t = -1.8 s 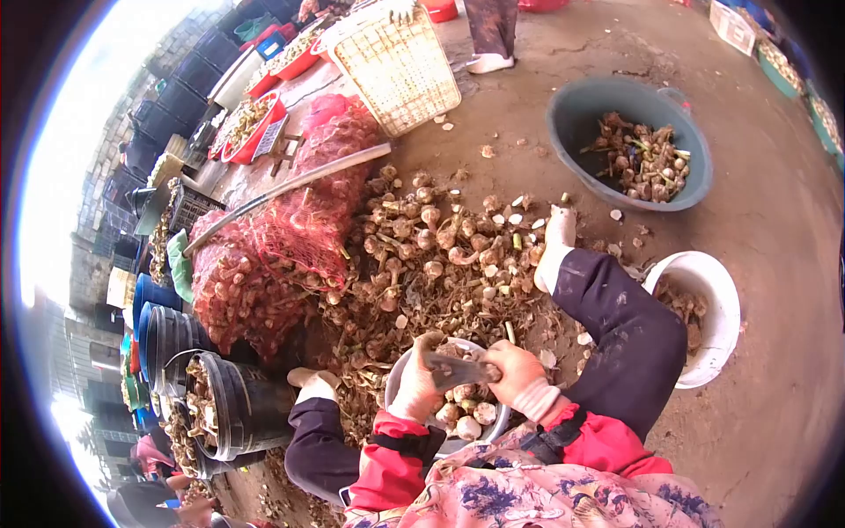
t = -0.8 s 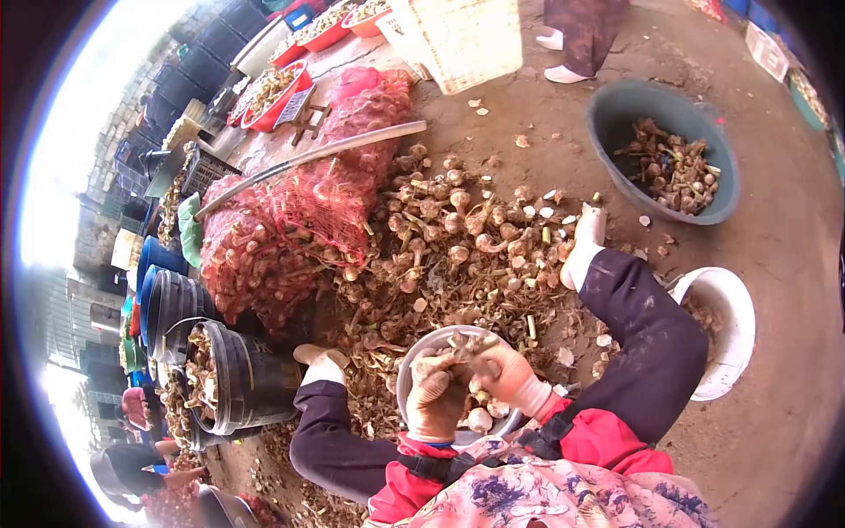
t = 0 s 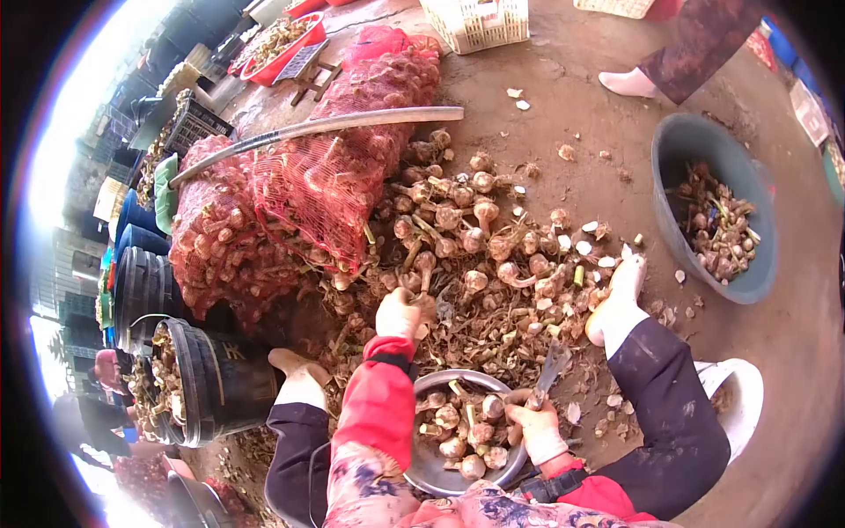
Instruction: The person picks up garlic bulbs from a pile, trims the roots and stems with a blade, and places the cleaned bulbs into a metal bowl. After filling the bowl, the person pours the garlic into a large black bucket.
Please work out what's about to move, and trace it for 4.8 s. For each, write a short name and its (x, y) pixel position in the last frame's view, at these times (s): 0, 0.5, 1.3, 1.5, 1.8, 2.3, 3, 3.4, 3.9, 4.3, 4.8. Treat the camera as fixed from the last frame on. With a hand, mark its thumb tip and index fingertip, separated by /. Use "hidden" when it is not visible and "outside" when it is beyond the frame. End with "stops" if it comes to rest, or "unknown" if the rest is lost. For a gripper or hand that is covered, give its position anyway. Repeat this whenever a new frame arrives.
wide metal blade with wooden handle: (549, 374) (529, 423) (548, 400) (552, 395) (495, 458) (591, 376) (567, 372) (571, 377) (577, 384) (581, 389) (545, 376)
garlic bulb: (422, 309) (468, 447) (479, 527) (430, 476) (437, 459) (460, 455) hidden hidden hidden hidden hidden
garlic bulb: hidden hidden hidden hidden hidden hidden (439, 297) (609, 389) hidden hidden hidden
left hand: (418, 301)/(413, 299) (496, 473)/(467, 418) outside/(471, 501) (460, 506)/(412, 446) (444, 477)/(438, 444) (469, 469)/(451, 435) (443, 307)/(429, 286) (613, 410)/(611, 355) unknown
right hand: (509, 407)/(510, 399) (497, 461)/(492, 440) (537, 409)/(540, 408) (528, 417)/(537, 409) (499, 463)/(504, 448) (544, 399)/(550, 392) (518, 398)/(524, 390) (522, 406)/(522, 407) (554, 422)/(553, 420) (535, 408)/(534, 403) (503, 402)/(506, 396)

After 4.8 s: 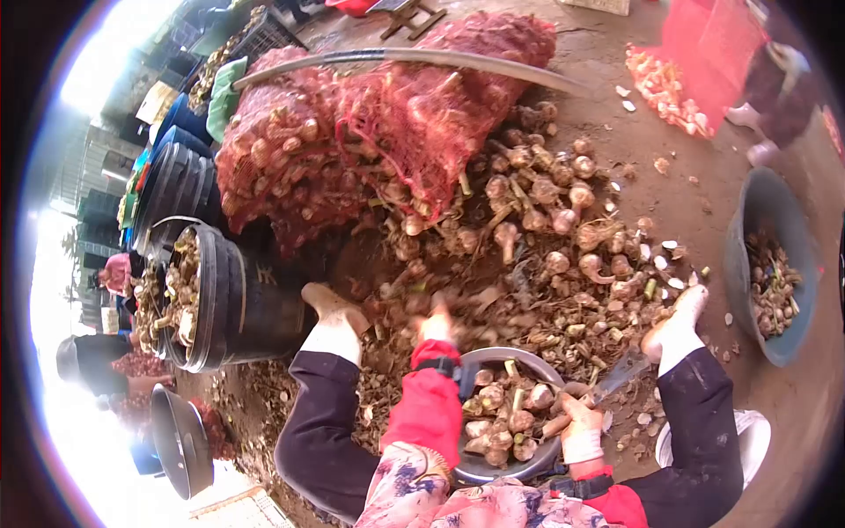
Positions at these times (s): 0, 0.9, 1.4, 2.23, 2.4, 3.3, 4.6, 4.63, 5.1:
wide metal blade with wooden handle: (613, 379) (595, 367) (586, 389) (481, 493) (483, 485) (528, 403) (501, 447) (500, 450) (607, 375)
garlic bulb: hidden hidden (455, 361) (499, 491) (500, 484) (483, 484) hidden hidden hidden
garlic bulb: hidden hidden hidden hidden hidden hidden (532, 441) (533, 445) (497, 489)
left hand: (442, 296)/(417, 315) (429, 308)/(424, 299) (462, 366)/(459, 342) (524, 507)/(508, 479) (523, 497)/(509, 476) (480, 500)/(473, 466) (544, 470)/(536, 415) (544, 475)/(536, 421) (517, 514)/(499, 464)
right hand: (565, 396)/(569, 390) (545, 388)/(548, 382) (532, 395)/(547, 375) (518, 497)/(515, 482) (520, 483)/(516, 469) (524, 427)/(530, 417) (536, 454)/(536, 436) (534, 456)/(534, 439) (589, 401)/(593, 396)

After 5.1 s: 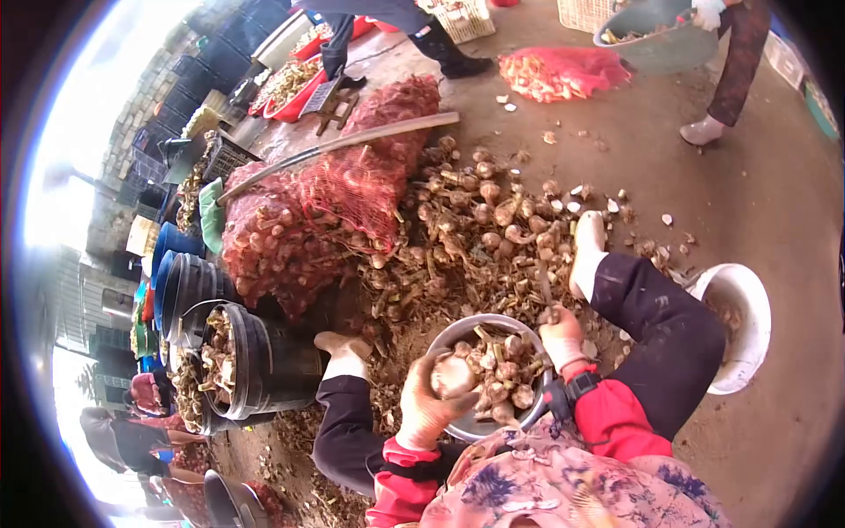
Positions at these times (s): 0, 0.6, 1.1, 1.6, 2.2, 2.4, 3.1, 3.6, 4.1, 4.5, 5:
wide metal blade with wooden handle: (548, 298) (514, 334) (535, 300) (547, 295) (457, 379) (467, 382) (474, 366) (559, 291) (544, 294) (554, 292) (455, 388)
garlic bulb: (452, 376) (432, 350) hidden hidden hidden hidden hidden hidden hidden hidden hidden
garlic bulb: hidden hidden hidden (446, 275) (459, 351) (460, 357) (424, 352) (477, 355) hidden hidden hidden
garlic bulb: hidden hidden hidden hidden hidden hidden hidden hidden (452, 231) (450, 300) (462, 359)
left hand: (478, 396)/(446, 356) (437, 373)/(442, 342) (435, 290)/(436, 275) (454, 274)/(460, 267) (476, 374)/(456, 333) (492, 374)/(460, 342) (416, 363)/(418, 342) (466, 355)/(458, 338) (462, 234)/(451, 230) (464, 310)/(448, 281) (486, 380)/(460, 342)
right hand: (546, 326)/(546, 320) (504, 359)/(508, 355) (506, 331)/(509, 327) (511, 329)/(514, 325) (493, 375)/(482, 359) (490, 380)/(481, 364) (480, 371)/(478, 356) (525, 323)/(529, 316) (508, 325)/(514, 321) (521, 325)/(523, 316) (493, 382)/(485, 366)

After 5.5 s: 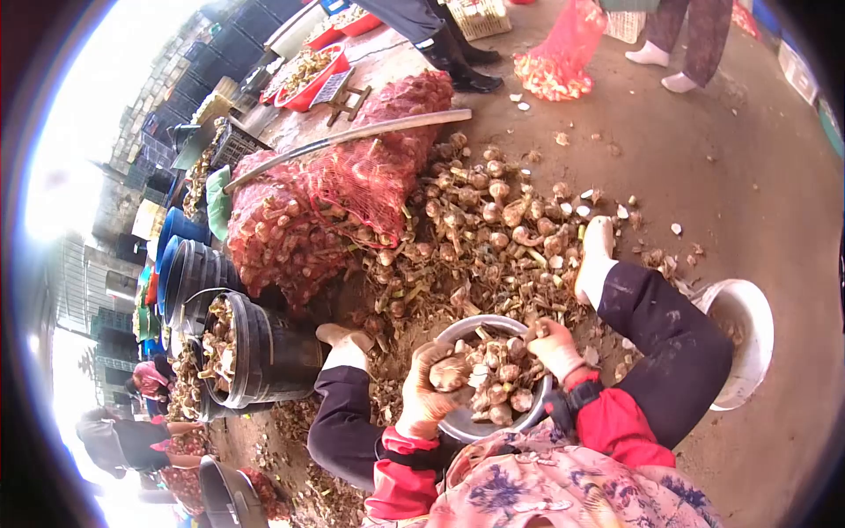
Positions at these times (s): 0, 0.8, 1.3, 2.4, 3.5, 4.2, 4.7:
wide metal blade with wooden handle: (535, 317) (450, 393) (515, 346) (546, 297) (535, 240) (488, 341) (545, 322)
garlic bulb: hidden hidden hidden hidden (444, 218) (462, 314) (502, 416)
left hand: (472, 389)/(443, 351) (475, 371)/(445, 348) (483, 380)/(453, 359) (446, 279)/(441, 282) (449, 226)/(435, 222) (476, 336)/(459, 294) (515, 432)/(506, 383)
right hand: (532, 337)/(528, 336) (489, 381)/(485, 370) (526, 361)/(523, 354) (511, 324)/(516, 322) (508, 271)/(511, 269) (509, 347)/(508, 333) (557, 341)/(555, 341)

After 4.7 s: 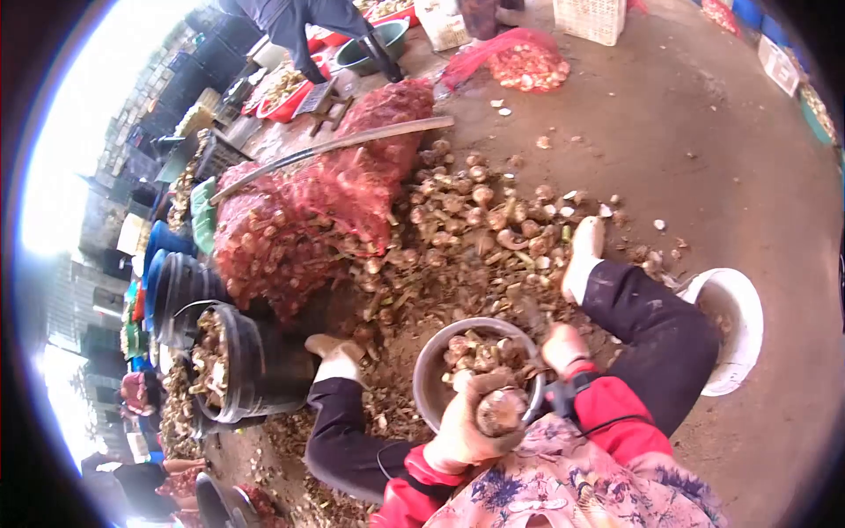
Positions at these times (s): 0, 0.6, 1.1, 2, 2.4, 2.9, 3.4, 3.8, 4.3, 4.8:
wide metal blade with wooden handle: (535, 321) (465, 369) (516, 311) (535, 298) (522, 296) (459, 384) (491, 350) (483, 359) (505, 307) (490, 308)
garlic bulb: (500, 412) (419, 357) (446, 368) hidden hidden hidden hidden hidden hidden hidden
garlic bulb: hidden hidden hidden (452, 275) (467, 330) (455, 360) (411, 363) (419, 354) hidden hidden
left hand: (515, 428)/(503, 379) (434, 370)/(425, 346) (467, 383)/(437, 348) (451, 274)/(442, 265) (489, 349)/(464, 310) (488, 378)/(456, 346) (422, 380)/(395, 346) (418, 375)/(418, 334) (365, 333)/(350, 330) (378, 327)/(364, 313)
right hand: (548, 339)/(545, 340) (471, 372)/(471, 362) (499, 346)/(501, 340) (497, 313)/(502, 303) (481, 343)/(478, 334) (491, 379)/(483, 364) (492, 363)/(492, 351) (493, 376)/(491, 365) (485, 345)/(488, 338) (475, 350)/(477, 340)

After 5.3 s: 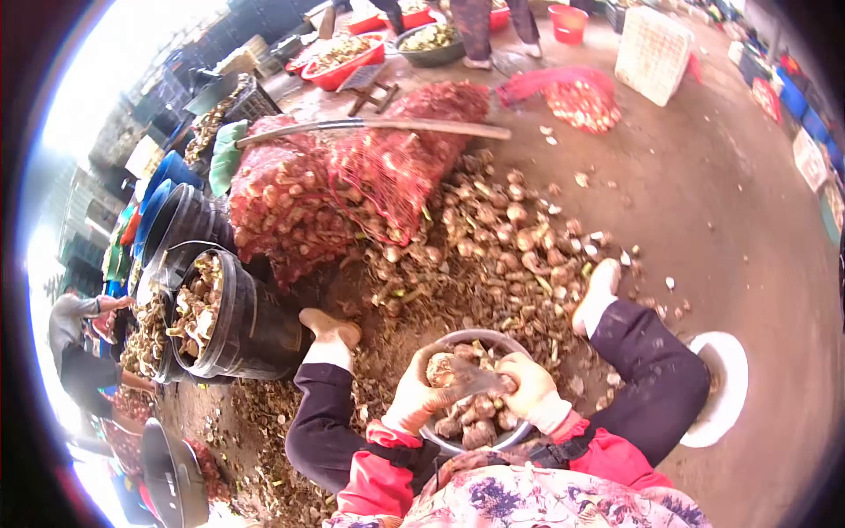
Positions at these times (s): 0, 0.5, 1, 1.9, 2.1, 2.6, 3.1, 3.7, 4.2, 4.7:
wide metal blade with wooden handle: (475, 379) (457, 413) (502, 361) (503, 335) (506, 331) (501, 325) (451, 403) (488, 363) (464, 392) (545, 325)
garlic bulb: (442, 368) (455, 387) (412, 376) (446, 384) (446, 384) hidden hidden hidden hidden hidden
garlic bulb: hidden hidden hidden hidden (384, 290) (462, 363) (459, 380) (402, 379) (432, 381) hidden
left hand: (465, 387)/(445, 348) (488, 412)/(461, 373) (436, 395)/(415, 359) (386, 290)/(369, 287) (395, 288)/(391, 292) (473, 386)/(462, 345) (478, 403)/(455, 366) (423, 386)/(399, 361) (432, 388)/(427, 378) (478, 302)/(471, 309)
right hand: (499, 388)/(497, 373) (490, 409)/(483, 394) (503, 375)/(507, 367) (486, 369)/(490, 362) (484, 363)/(487, 356) (471, 371)/(464, 355) (484, 403)/(476, 391) (490, 376)/(495, 367) (477, 401)/(471, 393) (510, 349)/(515, 345)

